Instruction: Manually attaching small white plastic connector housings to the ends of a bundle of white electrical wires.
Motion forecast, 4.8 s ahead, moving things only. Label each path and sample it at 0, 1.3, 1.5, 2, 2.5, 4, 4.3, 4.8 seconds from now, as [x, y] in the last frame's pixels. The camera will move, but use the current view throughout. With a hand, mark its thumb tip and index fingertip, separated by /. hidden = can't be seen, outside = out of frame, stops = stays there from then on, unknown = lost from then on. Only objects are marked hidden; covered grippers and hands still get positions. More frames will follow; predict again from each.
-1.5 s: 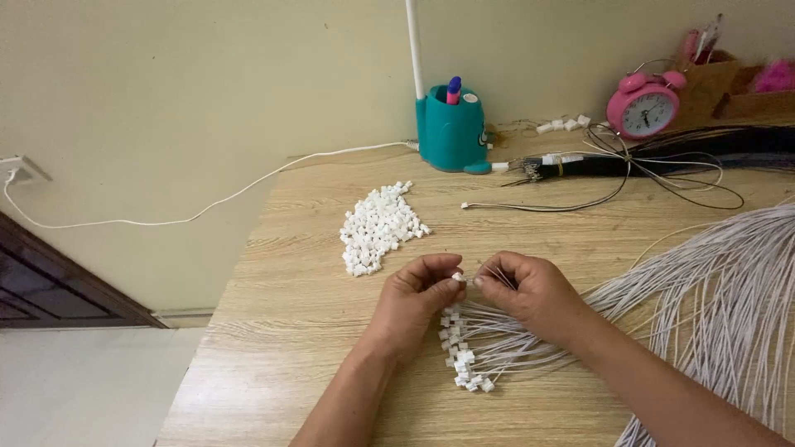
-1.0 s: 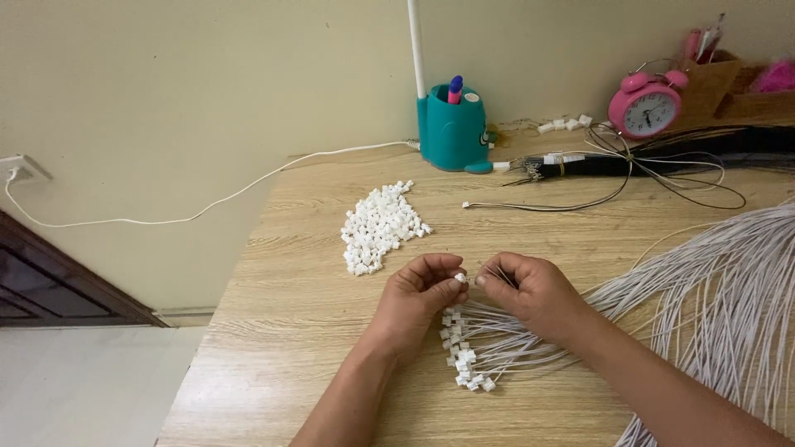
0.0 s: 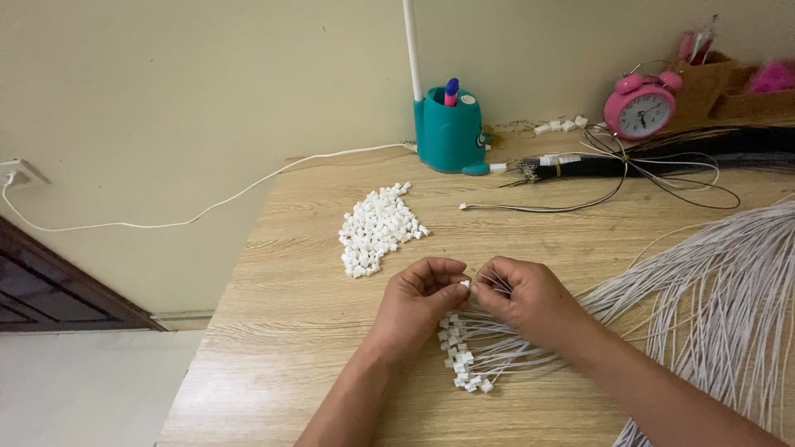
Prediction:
small white connector housing: [466, 284] [447, 296] [444, 298] [444, 298] hidden hidden hidden hidden
small white connector housing: hidden hidden hidden hidden [449, 264] [456, 274] stops
left hand: [469, 290]/[463, 267] [465, 281]/[458, 276] [384, 273]/[371, 260] [386, 268]/[375, 268] [450, 269]/[451, 255] [456, 283]/[461, 265] stops
right hand: [473, 290]/[476, 293] [483, 279]/[478, 278] [483, 284]/[478, 285] [482, 281]/[478, 285] [484, 276]/[478, 285] [486, 276]/[484, 277] [480, 281]/[482, 278] [478, 284]/[480, 277]

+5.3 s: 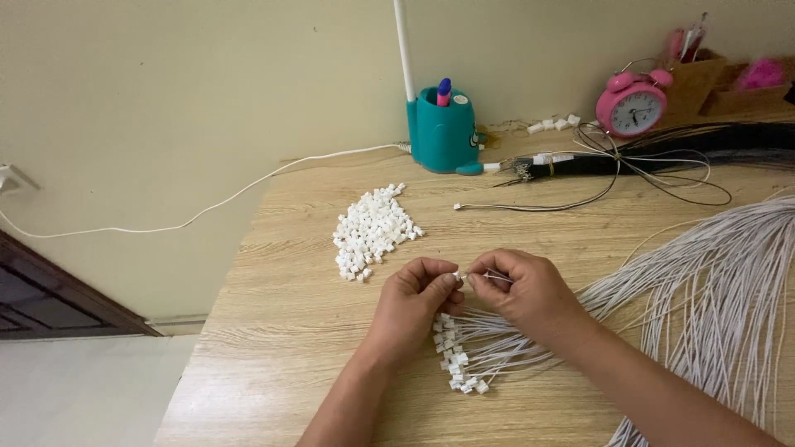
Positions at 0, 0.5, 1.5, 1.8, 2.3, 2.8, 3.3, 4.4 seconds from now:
small white connector housing: [457, 277] [461, 279] [446, 296] [441, 302] [441, 302] hidden hidden hidden
left hand: [451, 278]/[456, 270] [454, 280]/[458, 273] [453, 282]/[454, 283] [385, 273]/[383, 262] [375, 274]/[373, 269] [456, 273]/[453, 257] [445, 274]/[451, 262] [450, 276]/[453, 265]
right hand: [469, 282]/[469, 278] [470, 281]/[468, 281] [472, 292]/[471, 281] [483, 277]/[478, 275] [484, 272]/[479, 273] [479, 269]/[471, 272] [474, 272]/[470, 275] [472, 276]/[477, 282]

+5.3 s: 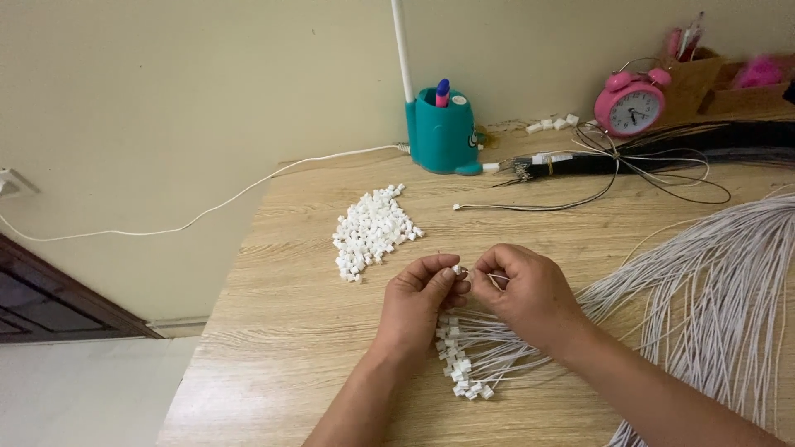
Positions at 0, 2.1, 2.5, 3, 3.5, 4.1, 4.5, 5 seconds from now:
small white connector housing: [457, 269] hidden hidden [447, 300] stops
bundle of white wires: hidden [655, 428] [655, 428] [655, 428] [655, 428] outside [680, 362] [642, 298]
left hand: [450, 272]/[456, 261] [448, 279]/[453, 267] [474, 312]/[485, 285] unknown

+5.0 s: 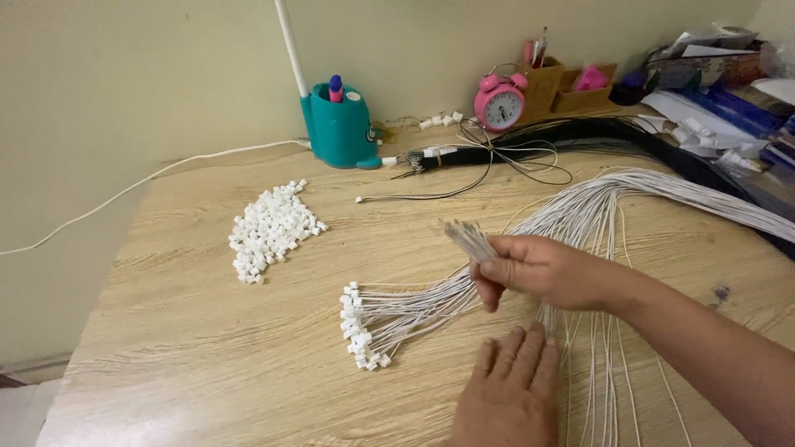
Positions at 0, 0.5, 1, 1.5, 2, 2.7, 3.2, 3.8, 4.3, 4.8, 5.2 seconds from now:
bundle of white wires: [487, 255] [506, 237] [493, 169] [461, 155] [393, 214] [384, 234] [379, 232] stops
left hand: [550, 394]/[553, 344] [571, 392]/[556, 320] [664, 419]/[602, 325] [638, 380]/[636, 351] [365, 229]/[334, 214] [337, 192]/[361, 181] [369, 241]/[371, 239] [363, 243]/[369, 244] [352, 235]/[355, 232] [268, 278]/[247, 256] [288, 267]/[277, 250]
right hand: [477, 270]/[480, 295] [489, 241]/[480, 260] [479, 147]/[466, 157] [449, 142]/[441, 155] [396, 224]/[391, 240] [389, 247]/[405, 264] [388, 245]/[395, 256] [387, 242]/[395, 254] [385, 242]/[383, 243] stops

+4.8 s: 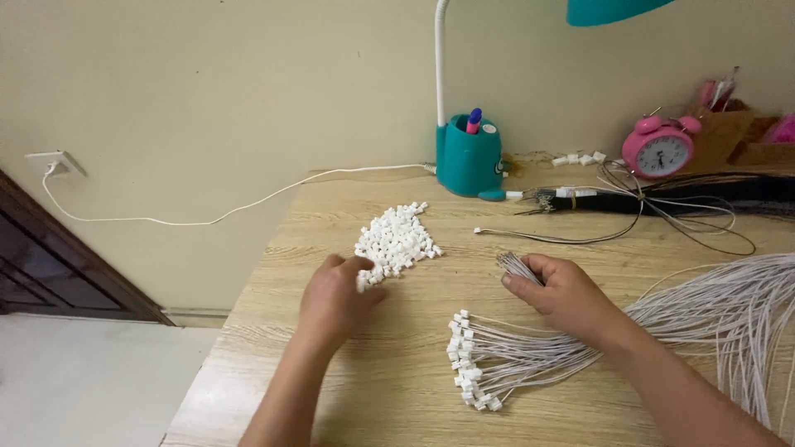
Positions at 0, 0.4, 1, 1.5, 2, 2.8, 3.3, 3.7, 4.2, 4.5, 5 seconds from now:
small white connector housing: hidden hidden hidden hidden [461, 270] [483, 283] stops
left hand: [384, 292]/[368, 267] [399, 284]/[392, 266] [435, 286]/[443, 279] [453, 297]/[454, 291] [461, 276]/[462, 263] [479, 276]/[486, 274] [482, 288]/[488, 282] stops

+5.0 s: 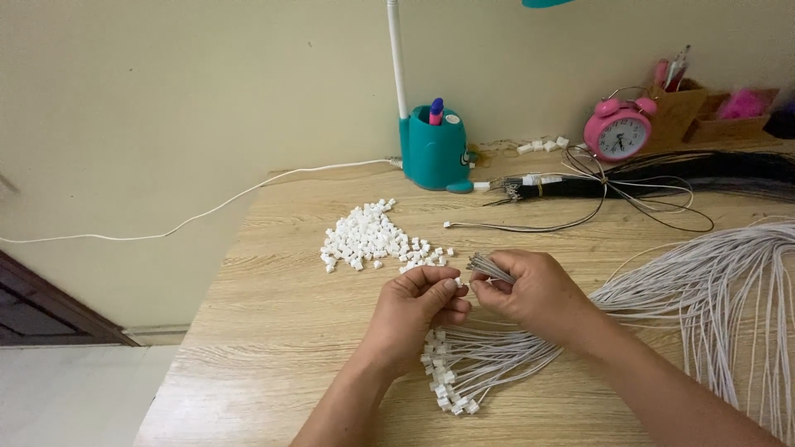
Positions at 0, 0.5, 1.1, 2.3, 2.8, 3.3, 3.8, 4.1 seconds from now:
small white connector housing: [458, 283] [464, 283] hidden [433, 315] hidden hidden hidden hidden
left hand: [454, 284]/[457, 276] [459, 284]/[463, 279] [464, 294]/[465, 303] [437, 261]/[438, 248] [456, 250]/[455, 240] [460, 291]/[456, 276] stops
right hand: [474, 286]/[477, 293] [472, 288]/[491, 300] [470, 290]/[486, 308] [475, 278]/[483, 290] [477, 271]/[483, 281] [479, 290]/[488, 296] [480, 290]/[482, 287] [481, 288]/[481, 285]

